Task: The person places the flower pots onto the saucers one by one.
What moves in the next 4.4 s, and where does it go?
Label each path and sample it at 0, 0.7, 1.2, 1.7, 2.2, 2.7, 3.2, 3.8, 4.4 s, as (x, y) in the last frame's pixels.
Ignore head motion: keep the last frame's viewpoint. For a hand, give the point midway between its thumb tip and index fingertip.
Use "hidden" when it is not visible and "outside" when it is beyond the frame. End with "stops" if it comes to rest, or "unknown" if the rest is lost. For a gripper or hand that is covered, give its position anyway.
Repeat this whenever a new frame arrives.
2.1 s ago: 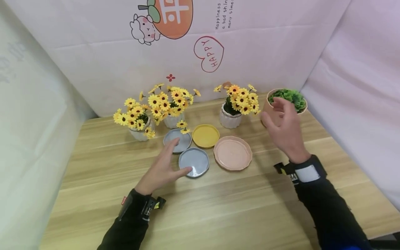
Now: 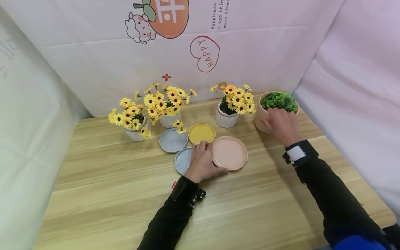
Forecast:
pink pot with green plant: (275, 112) (276, 120) (275, 129) (275, 138) (270, 141) (250, 140) (232, 146) stops
large pink saucer: (229, 153) (229, 158) (229, 159) (228, 159) (228, 159) (226, 161) (226, 170) (226, 171) (228, 173)
left hand: (225, 157) (223, 162) (222, 162) (223, 163) (223, 162) (223, 162) (223, 162) (223, 160) (224, 148)
right hand: (270, 121) (271, 132) (271, 142) (272, 149) (267, 153) (247, 157) (231, 160) (229, 165) (249, 148)

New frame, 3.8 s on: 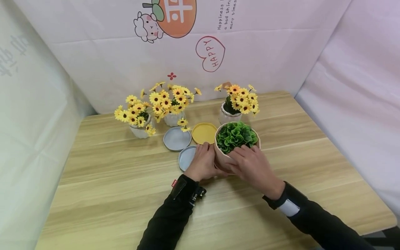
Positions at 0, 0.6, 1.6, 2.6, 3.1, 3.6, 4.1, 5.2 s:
pink pot with green plant: (237, 146) (236, 146) (241, 146) (270, 141) (282, 136) (286, 131) stops
large pink saucer: (230, 169) (232, 170) (236, 170) (262, 165) (272, 159) (276, 154) (275, 150) (275, 150)
left hand: (226, 159) (227, 147) (233, 146) (260, 140) (272, 133) (278, 128) (275, 133) (194, 159)
right hand: (233, 164) (253, 147) (251, 147) (278, 143) (292, 137) (298, 132) (301, 131) (239, 115)

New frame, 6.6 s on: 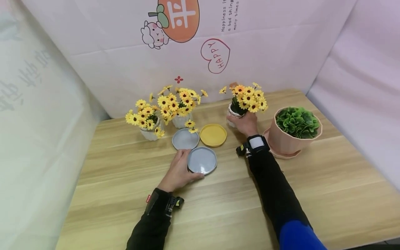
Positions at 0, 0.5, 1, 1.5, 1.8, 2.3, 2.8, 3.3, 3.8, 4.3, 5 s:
white pot with yellow-orange daisies: (242, 106) (242, 106) (242, 107) (243, 110) (244, 112) (244, 116) (244, 123) (243, 128) (243, 134) (243, 140) (242, 140)
right hand: (239, 110) (239, 110) (239, 113) (239, 117) (240, 119) (241, 121) (240, 123) (240, 129) (239, 136) (240, 142) (238, 140)

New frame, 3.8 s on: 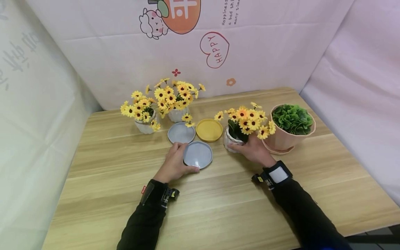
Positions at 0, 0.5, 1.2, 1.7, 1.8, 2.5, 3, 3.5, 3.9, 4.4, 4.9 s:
white pot with yellow-orange daisies: (241, 130) (240, 136) (239, 136) (231, 132) (227, 132) (202, 137) (199, 141) (199, 143) (200, 144) (204, 146) (218, 148)
small blue-grey saucer: (198, 156) (197, 155) (198, 155) (198, 155) (198, 155) (195, 160) (193, 161) (193, 162) (198, 163) (203, 165) (216, 167)
left hand: (198, 156) (198, 156) (198, 156) (198, 156) (198, 156) (198, 156) (198, 157) (197, 157) (196, 155) (200, 158) (214, 161)
right hand: (236, 132) (237, 137) (235, 135) (226, 133) (223, 134) (203, 144) (198, 149) (198, 148) (201, 154) (206, 156) (218, 159)

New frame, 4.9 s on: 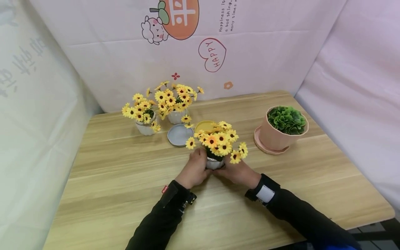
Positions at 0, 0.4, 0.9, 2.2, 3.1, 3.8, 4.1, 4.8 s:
white pot with yellow-orange daisies: (216, 147) (231, 147) (242, 143) (245, 124) (245, 116) stops
small blue-grey saucer: (214, 166) (228, 166) (238, 161) (240, 141) (240, 132) stops
left hand: (212, 160) (225, 158) (235, 154) (240, 131) (240, 122) (230, 128) (212, 135) (157, 140)
right hand: (216, 158) (230, 157) (243, 151) (245, 134) (246, 127) (241, 136) (225, 137) (208, 129)

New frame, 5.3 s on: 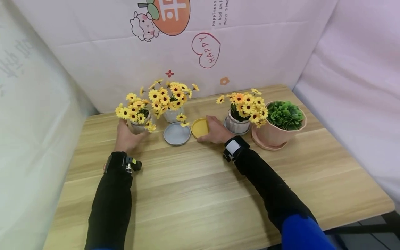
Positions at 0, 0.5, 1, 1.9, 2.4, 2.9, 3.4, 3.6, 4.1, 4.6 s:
small yellow saucer: (203, 128) (204, 129) (204, 130) (202, 145) (198, 157) (193, 167) (193, 168) (193, 168) (192, 168) hidden
white pot with yellow daisies: (136, 115) (137, 115) (136, 114) (137, 115) (136, 115) (136, 115) (136, 116) (135, 116) (133, 119) (130, 125)
left hand: (142, 120) (148, 115) (148, 116) (148, 117) (148, 117) (148, 117) (147, 118) (146, 119) (145, 123) (143, 127)
right hand: (206, 127) (206, 127) (206, 129) (205, 144) (201, 155) (195, 166) (195, 167) unknown

